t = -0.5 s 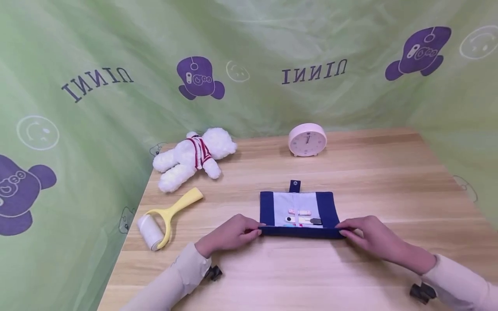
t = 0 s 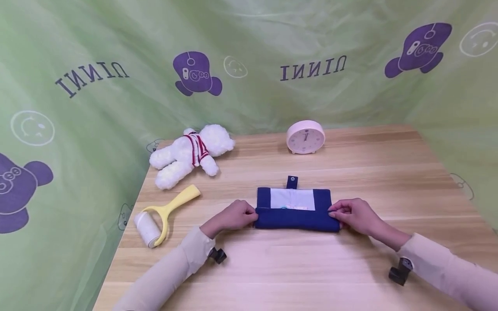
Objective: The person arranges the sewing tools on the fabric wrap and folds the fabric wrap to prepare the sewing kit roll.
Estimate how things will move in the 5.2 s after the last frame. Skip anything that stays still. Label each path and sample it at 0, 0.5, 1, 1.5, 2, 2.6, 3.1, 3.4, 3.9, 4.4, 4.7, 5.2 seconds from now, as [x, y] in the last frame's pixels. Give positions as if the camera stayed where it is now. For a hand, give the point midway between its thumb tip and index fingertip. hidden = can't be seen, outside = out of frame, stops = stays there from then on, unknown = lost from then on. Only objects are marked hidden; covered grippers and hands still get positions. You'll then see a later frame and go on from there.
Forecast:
navy fabric sewing kit wrap: [296, 209] [295, 210] [295, 210] [295, 207] [294, 200] [290, 199] [292, 199] [295, 200] stops
left hand: [254, 223] [263, 209] [270, 225] [269, 215] [264, 196] [261, 193] [262, 192] [264, 194] [285, 195] stops
right hand: [331, 217] [331, 216] [328, 233] [328, 220] [324, 195] [319, 194] [322, 197] [325, 197] [312, 191] [295, 188] [295, 187] [299, 191]

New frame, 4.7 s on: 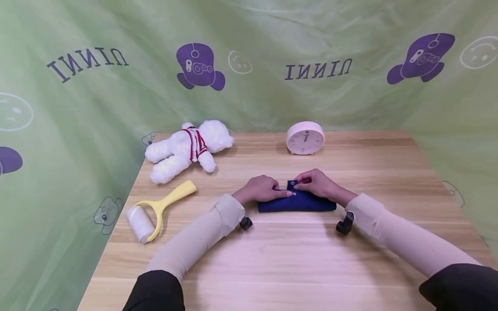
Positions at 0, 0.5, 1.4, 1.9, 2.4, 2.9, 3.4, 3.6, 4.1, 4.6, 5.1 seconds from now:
right hand: [294, 187] [298, 192] [294, 202] [292, 197] [293, 204] [293, 195] [293, 192] [294, 194] [293, 195] [293, 199] [293, 205]

